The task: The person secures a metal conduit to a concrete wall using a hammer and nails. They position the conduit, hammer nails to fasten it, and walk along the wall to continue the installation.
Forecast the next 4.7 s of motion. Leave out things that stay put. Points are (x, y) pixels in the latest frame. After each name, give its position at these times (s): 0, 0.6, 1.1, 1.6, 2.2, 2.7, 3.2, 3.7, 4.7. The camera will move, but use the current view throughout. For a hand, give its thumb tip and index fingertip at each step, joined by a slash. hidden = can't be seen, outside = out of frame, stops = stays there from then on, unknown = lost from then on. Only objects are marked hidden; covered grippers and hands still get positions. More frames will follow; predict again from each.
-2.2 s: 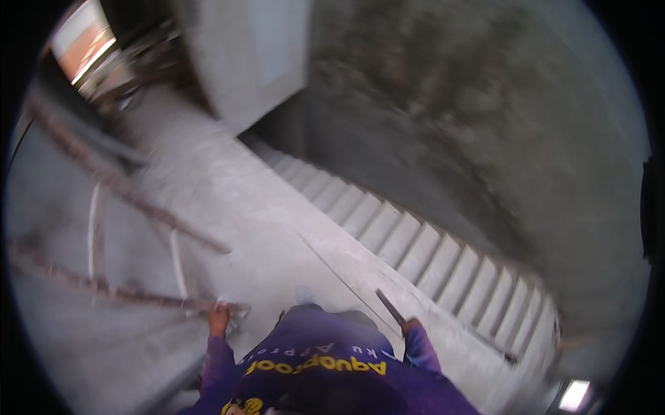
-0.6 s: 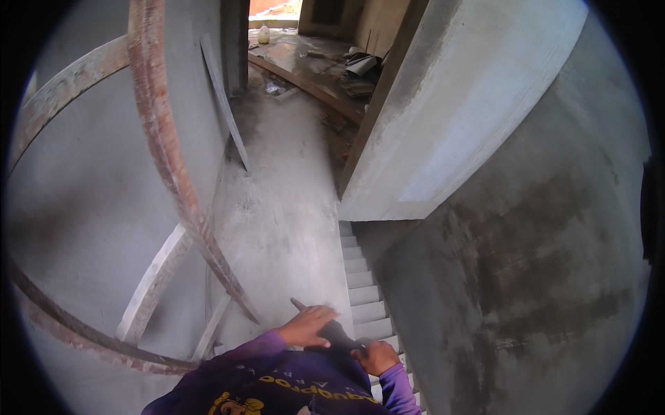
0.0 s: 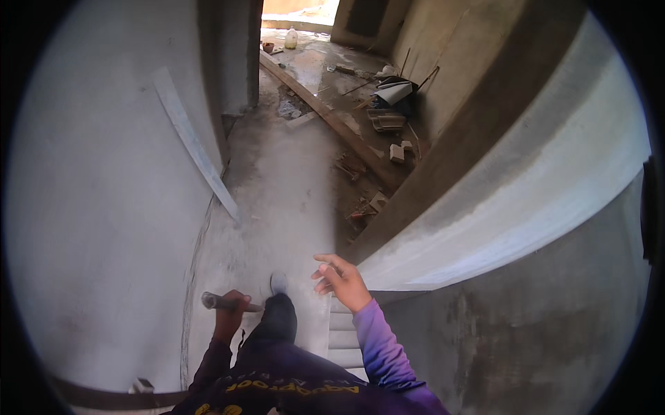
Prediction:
short dark metal pipe chisel: (229, 303) (234, 195) (252, 156) (269, 111) (286, 87) (307, 81) (319, 77) (333, 76) (312, 70)
shorter steel rod: (356, 88) (356, 88) (356, 88) (356, 88) (356, 88) (356, 88) (353, 86) (351, 72) (334, 88)
left hand: (248, 299)/(245, 306) (243, 197)/(236, 203) (265, 158)/(262, 163) (279, 114)/(276, 116) (294, 90)/(291, 90) (313, 86)/(309, 86) (323, 80)/(323, 81) (332, 75)/(332, 76) (317, 72)/(317, 72)
right hand: (320, 273)/(318, 263) (334, 254)/(335, 261) (371, 127)/(370, 130) (351, 102)/(351, 106) (360, 94)/(359, 95) (339, 99)/(340, 101) (343, 96)/(345, 98) (340, 82)/(342, 85) (336, 83)/(336, 86)

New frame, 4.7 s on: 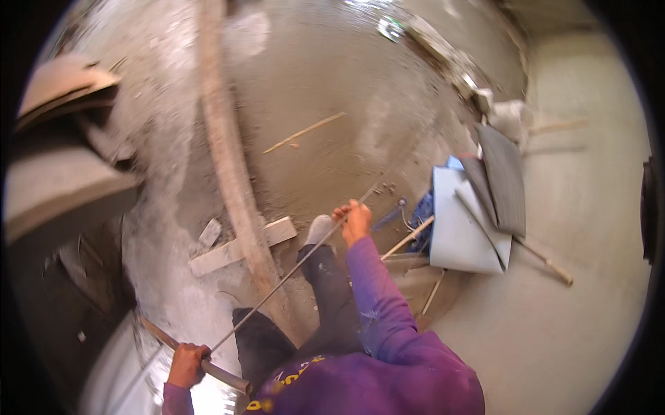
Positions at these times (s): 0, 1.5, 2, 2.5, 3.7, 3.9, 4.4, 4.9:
short dark metal pipe chisel: (192, 358) outside outside outside outside outside outside outside
shorter steel rod: (327, 237) (193, 411) outside outside outside outside outside outside
left hand: (207, 362)/(209, 359) outside outside outside outside outside outside outside
right hand: (354, 203)/(354, 202) (169, 371)/(171, 367) (164, 402)/(164, 398) (168, 413)/(167, 409) outside outside outside outside

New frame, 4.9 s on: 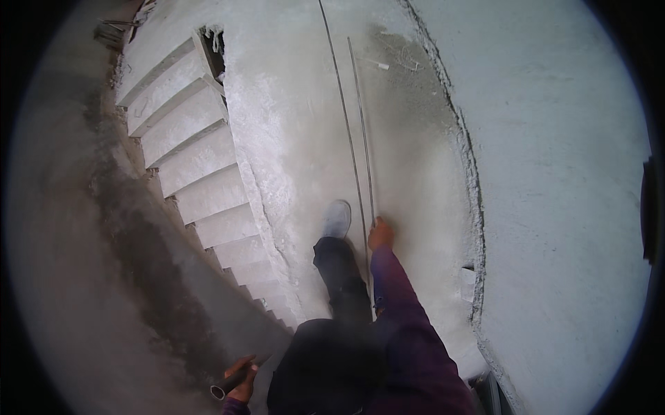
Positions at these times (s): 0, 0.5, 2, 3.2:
short dark metal pipe chisel: (237, 378) (209, 311) (154, 241) hidden
shorter steel rod: (365, 135) (352, 112) (345, 77) hidden
long thin steel rod: (348, 124) (354, 123) (346, 53) hidden
left hand: (256, 366)/(252, 357) (221, 303)/(221, 300) (178, 225)/(180, 221) unknown
right hand: (373, 228)/(376, 220) (357, 170)/(366, 165) (349, 176)/(351, 192) unknown

